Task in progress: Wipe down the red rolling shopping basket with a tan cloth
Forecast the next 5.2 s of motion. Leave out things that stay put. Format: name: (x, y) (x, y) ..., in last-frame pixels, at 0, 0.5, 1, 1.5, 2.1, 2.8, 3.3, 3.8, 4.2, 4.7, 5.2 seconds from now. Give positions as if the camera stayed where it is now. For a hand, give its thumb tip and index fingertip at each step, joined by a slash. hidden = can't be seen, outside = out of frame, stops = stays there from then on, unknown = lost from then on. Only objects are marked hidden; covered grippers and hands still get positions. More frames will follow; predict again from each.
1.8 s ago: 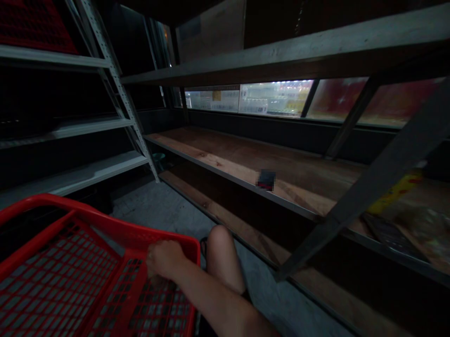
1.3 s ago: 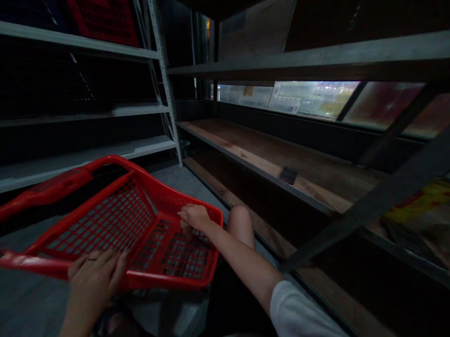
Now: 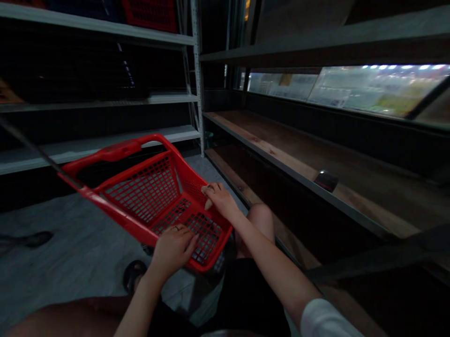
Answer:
red rolling shopping basket: (160, 204) (159, 203) (161, 197) (165, 193) (163, 189) (159, 180) (163, 176) (170, 172) (172, 170) (175, 167) (176, 166)
tan cloth: (207, 199) (189, 227) (192, 204) (194, 185) (184, 223) (175, 212) (164, 234) (199, 211) (192, 212) (204, 204) (183, 215)
left hand: (194, 235)/(192, 240) (186, 269)/(179, 268) (175, 261)/(166, 261) (176, 261)/(169, 262) (165, 263)/(158, 263) (181, 239)/(173, 239) (143, 236)/(139, 236) (180, 225)/(176, 221) (189, 222)/(187, 200) (203, 213)/(204, 201) (176, 216)/(181, 204)
right hand: (211, 196)/(203, 191) (191, 222)/(187, 219) unknown

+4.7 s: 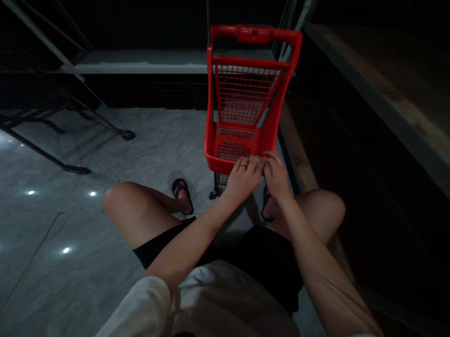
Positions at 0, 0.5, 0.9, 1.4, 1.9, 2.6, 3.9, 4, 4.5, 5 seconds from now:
red rolling shopping basket: (246, 103) (248, 102) (251, 108) (255, 112) (239, 114) (216, 124) (224, 123) (223, 122) (215, 116) (209, 110)
tan cloth: (262, 164) (234, 165) (248, 180) (234, 134) (268, 162) (245, 155) (185, 136) (195, 141) (178, 118) (186, 121)
left hand: (257, 174)/(263, 161) (227, 163)/(236, 153) (241, 179)/(253, 171) (229, 135)/(238, 137) (260, 160)/(265, 155) (242, 156)/(244, 147) (199, 134)/(189, 118) (209, 139)/(205, 126) (180, 123)/(167, 111) (190, 128)/(189, 123)
right hand: (265, 164)/(258, 163) (257, 156)/(251, 158) (258, 163)/(259, 176) (269, 169)/(269, 179) (272, 162)/(272, 170) (269, 157)/(268, 168) (265, 160)/(265, 172) (264, 159)/(264, 172) (244, 159)/(244, 169) (237, 156)/(237, 165)

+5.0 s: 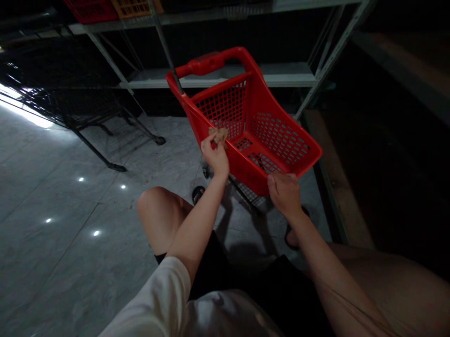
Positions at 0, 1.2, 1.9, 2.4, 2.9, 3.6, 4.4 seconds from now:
red rolling shopping basket: (243, 126) (258, 124) (265, 128) (259, 121) (250, 125) (246, 120) (246, 121)
tan cloth: (219, 136) (281, 189) (302, 190) (269, 196) (273, 187) (275, 181) (276, 175)
left hand: (221, 142)/(221, 137) (270, 178)/(269, 177) (269, 177)/(263, 178) (261, 172)/(245, 176) (254, 173)/(244, 176) (247, 178)/(254, 169) (254, 181)/(259, 173)
right hand: (269, 176)/(266, 184) (279, 191)/(279, 183) (305, 183)/(310, 177) (275, 201)/(283, 191) (275, 191)/(282, 183) unknown

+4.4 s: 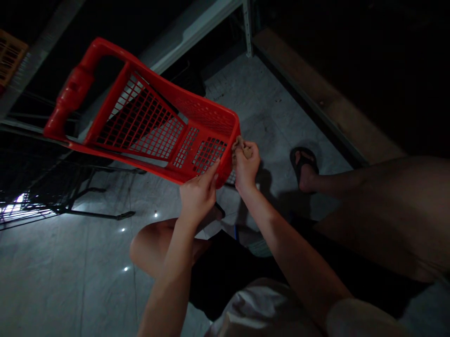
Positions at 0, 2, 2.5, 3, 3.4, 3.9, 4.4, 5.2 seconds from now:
red rolling shopping basket: (155, 122) (154, 122) (153, 123) (158, 121) (155, 137) (151, 142) (154, 141) (183, 125)
tan cloth: (240, 149) (235, 154) (244, 141) (232, 190) (250, 143) (224, 125) (217, 152) (213, 115)
left hand: (213, 176)/(216, 162) (209, 178)/(212, 165) (209, 181)/(212, 168) (218, 183)/(222, 168) (215, 208)/(220, 197) (208, 205)/(213, 195) (179, 209)/(183, 203) (191, 201)/(193, 199)
right hand: (237, 147)/(240, 147) (233, 157)/(233, 152) (242, 143)/(246, 139) (230, 188)/(234, 186) (249, 144)/(249, 137) (226, 138)/(217, 129) (213, 158)/(214, 157) (208, 119)/(205, 120)

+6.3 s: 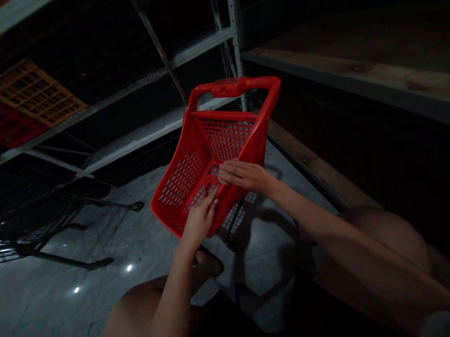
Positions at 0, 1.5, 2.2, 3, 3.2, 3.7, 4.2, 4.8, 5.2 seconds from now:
red rolling shopping basket: (214, 161) (223, 163) (231, 161) (219, 177) (219, 178) (216, 179) (222, 169) (226, 157) (225, 156)
tan cloth: (224, 177) (256, 179) (259, 176) (270, 171) (285, 127) (271, 152) (269, 156) (261, 169) (244, 201)
left hand: (217, 202)/(221, 187) (233, 205)/(237, 192) (236, 205)/(237, 193) (221, 217)/(223, 207) (221, 218)/(222, 207) (222, 218)/(223, 207) (225, 215)/(227, 205) (232, 201)/(232, 190) (229, 200)/(228, 189)
right hand: (231, 179)/(219, 179) (257, 185)/(267, 166) (255, 185)/(261, 173) (274, 177)/(273, 169) (287, 133)/(287, 119) (274, 165)/(266, 154) (268, 168)/(264, 155) (254, 183)/(251, 173) (244, 201)/(245, 194)

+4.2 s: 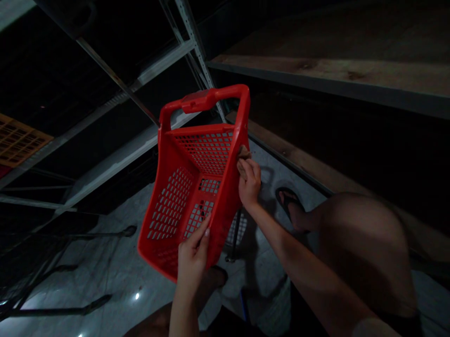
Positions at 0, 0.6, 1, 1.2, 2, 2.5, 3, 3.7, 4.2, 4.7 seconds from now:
red rolling shopping basket: (198, 183) (199, 170) (198, 169) (200, 167) (198, 169) (201, 164) (206, 167) (191, 168) (171, 178) (150, 186)
tan cloth: (243, 160) (239, 174) (228, 209) (239, 174) (240, 180) (220, 250) (242, 193) (230, 176) (194, 252) (198, 187)
left hand: (208, 230)/(210, 217) (212, 213)/(212, 201) (209, 213)/(208, 201) (211, 216)/(211, 203) (214, 215)/(216, 201) (213, 210)/(214, 197) (218, 217)/(218, 205) (200, 220)/(197, 206) (178, 221)/(177, 209) (166, 227)/(164, 214)
right hand: (244, 172)/(238, 160) (235, 188)/(230, 180) (228, 208)/(228, 201) (238, 172)/(238, 165) (237, 181)/(237, 174) (219, 254)/(215, 247) (240, 198)/(241, 194) (228, 183)/(228, 176) (195, 255)/(191, 246) (197, 190)/(197, 187)

